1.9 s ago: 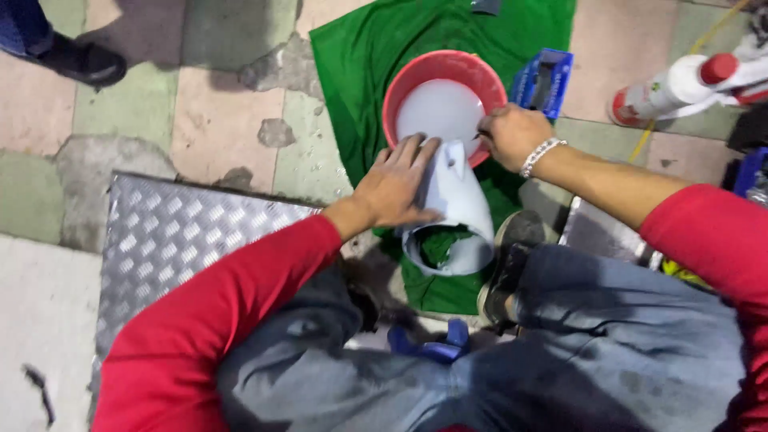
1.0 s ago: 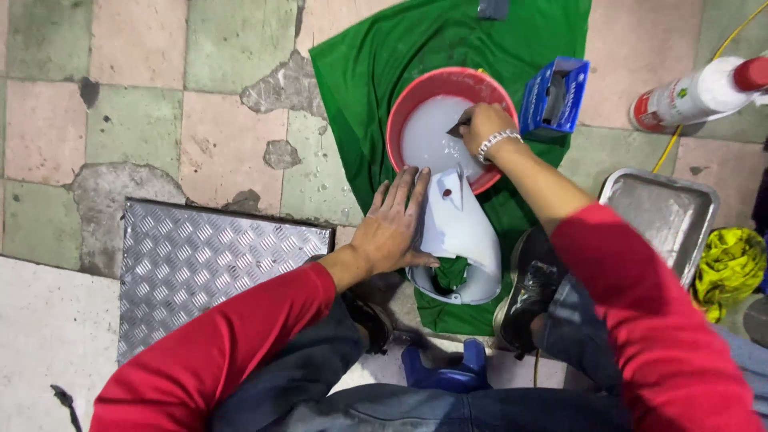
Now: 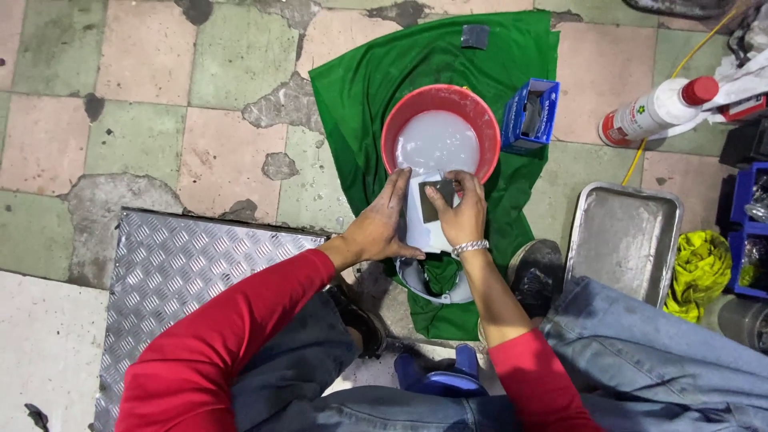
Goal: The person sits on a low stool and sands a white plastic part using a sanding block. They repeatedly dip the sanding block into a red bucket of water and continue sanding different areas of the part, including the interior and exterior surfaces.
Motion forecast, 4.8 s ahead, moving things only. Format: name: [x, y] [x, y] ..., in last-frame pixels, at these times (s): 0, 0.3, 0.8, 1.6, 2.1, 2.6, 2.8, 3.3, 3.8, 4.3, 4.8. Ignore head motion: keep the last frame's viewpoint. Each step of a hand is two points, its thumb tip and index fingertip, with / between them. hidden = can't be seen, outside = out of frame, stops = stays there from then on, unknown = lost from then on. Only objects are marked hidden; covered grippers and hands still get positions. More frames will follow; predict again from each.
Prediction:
white plastic housing part: [432, 235] [425, 238] [410, 240] [416, 235] stops
dark sanding block: [436, 199] [422, 192] [393, 186] [392, 178] [396, 173] [387, 171] [386, 167] [380, 171] [375, 168] [374, 159] [377, 169]
left hand: [423, 259]/[408, 166] [416, 228]/[400, 168] [389, 184]/[371, 155] [390, 174]/[369, 162] [386, 158]/[369, 162] [392, 170]/[366, 153] [408, 160]/[372, 151] [396, 171]/[387, 163] [385, 169]/[374, 157] [386, 160]/[375, 150] [388, 171]/[377, 164]
right hand: [425, 191]/[447, 178] [413, 187]/[426, 171] [386, 224]/[405, 162] [398, 203]/[400, 158] [398, 200]/[404, 156] [396, 198]/[404, 154] [398, 201]/[406, 152] [397, 200]/[408, 150] [395, 200]/[403, 157] stops

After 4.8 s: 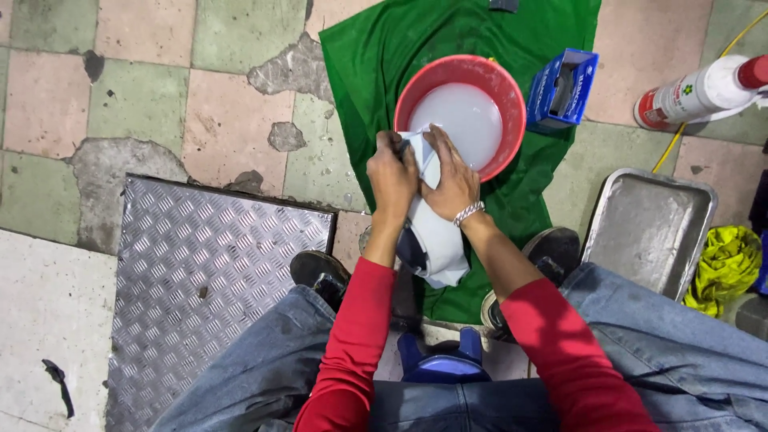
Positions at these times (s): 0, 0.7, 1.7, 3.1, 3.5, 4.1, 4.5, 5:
dark sanding block: [398, 145] [400, 141] [404, 138] [403, 128] [408, 136] [405, 127] stops
left hand: [410, 148]/[399, 140] [406, 164]/[416, 150] [405, 156]/[413, 148] [406, 143]/[413, 134] [406, 155]/[414, 149] [404, 145]/[414, 137] [407, 147]/[417, 139] [403, 141]/[411, 134]

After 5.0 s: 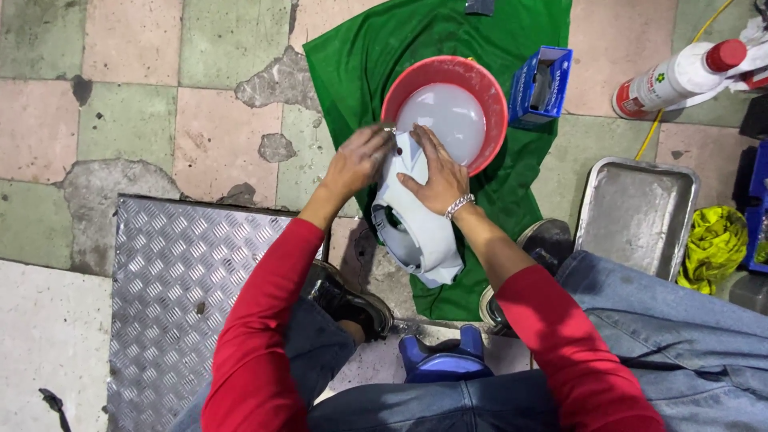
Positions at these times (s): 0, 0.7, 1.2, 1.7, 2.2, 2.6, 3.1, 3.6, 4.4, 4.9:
white plastic housing part: [415, 211] [415, 212] [414, 211] [414, 209] [415, 206] [416, 211] [416, 224] [415, 236] [417, 229] [388, 209]
dark sanding block: [386, 132] [383, 130] [380, 132] [381, 125] [387, 140] [382, 132] [401, 97] [393, 106] [381, 121] [361, 190]
left hand: [386, 147]/[393, 141] [382, 142]/[391, 135] [380, 144]/[391, 135] [383, 140]/[393, 131] [386, 152]/[396, 144] [384, 149]/[393, 139] [401, 111]/[403, 96] [437, 135]/[435, 133] [373, 135]/[373, 135] [371, 207]/[373, 188]
right hand: [400, 178]/[415, 130] [398, 177]/[415, 129] [399, 176]/[413, 129] [398, 174]/[414, 126] [398, 172]/[414, 124] [399, 176]/[415, 129] [398, 180]/[416, 135] [405, 200]/[413, 171] [410, 246]/[418, 157] [389, 234]/[394, 162]

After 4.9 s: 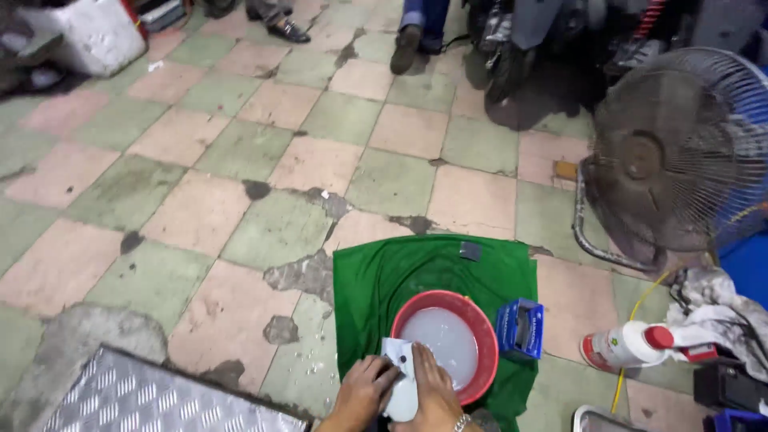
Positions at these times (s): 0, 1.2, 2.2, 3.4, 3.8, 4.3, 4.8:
white plastic housing part: [402, 394] [405, 377] [412, 363] stops
dark sanding block: [386, 367] [395, 328] [400, 313] stops
left hand: [392, 388]/[399, 368] [395, 346]/[404, 330] [404, 337]/[409, 318] [408, 314]/[397, 308] stops
right hand: [396, 423]/[417, 347] [390, 395]/[418, 325] [394, 376]/[422, 311] stops

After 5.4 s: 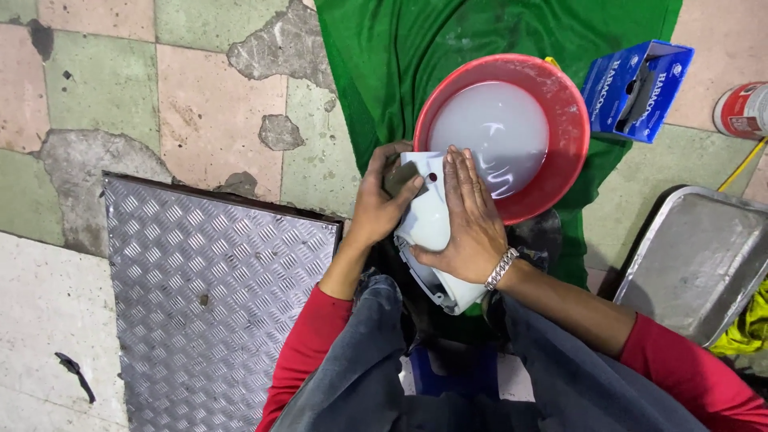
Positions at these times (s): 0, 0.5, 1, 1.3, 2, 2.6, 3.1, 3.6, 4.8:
dark sanding block: [403, 179] [408, 176] [405, 173] [408, 167] [410, 160] [366, 161] [408, 168] [411, 169] [371, 163]
left hand: [424, 180]/[409, 151] [429, 178]/[411, 149] [429, 177]/[410, 152] [432, 170]/[409, 150] [431, 155]/[410, 148] [377, 150]/[369, 152] [431, 163]/[411, 160] [429, 160]/[418, 164] [384, 142]/[376, 156]

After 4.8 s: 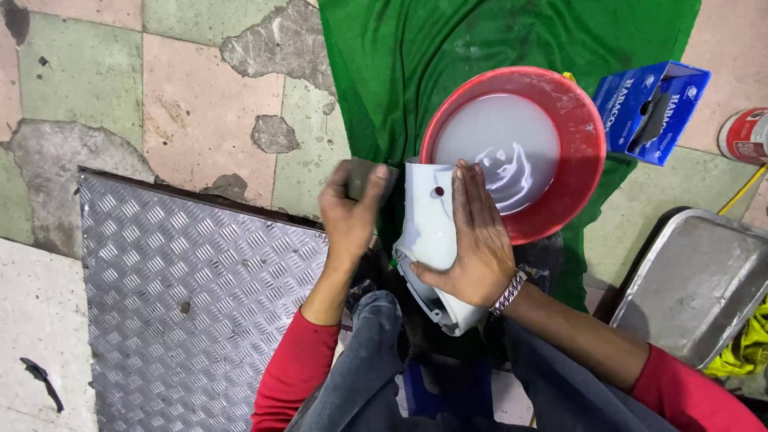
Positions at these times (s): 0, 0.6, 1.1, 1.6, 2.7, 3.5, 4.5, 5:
white plastic housing part: [434, 247] [440, 249] [439, 249] [439, 250] [441, 250] [444, 253] [485, 304] [627, 246]
dark sanding block: [372, 181] [419, 180] [421, 186] [421, 187] [425, 177] [416, 180] [431, 212] [388, 195]
left hand: [387, 161]/[377, 174] [434, 166]/[422, 170] [433, 175]/[424, 179] [438, 180]/[426, 183] [437, 169]/[426, 173] [443, 173]/[425, 178] [440, 240]/[427, 216] [410, 241]/[383, 194]
right hand: [414, 265]/[457, 169] [416, 262]/[456, 171] [416, 263]/[456, 170] [415, 261]/[456, 171] [419, 261]/[457, 169] [422, 266]/[461, 176] [486, 316]/[484, 221] [651, 287]/[611, 173]

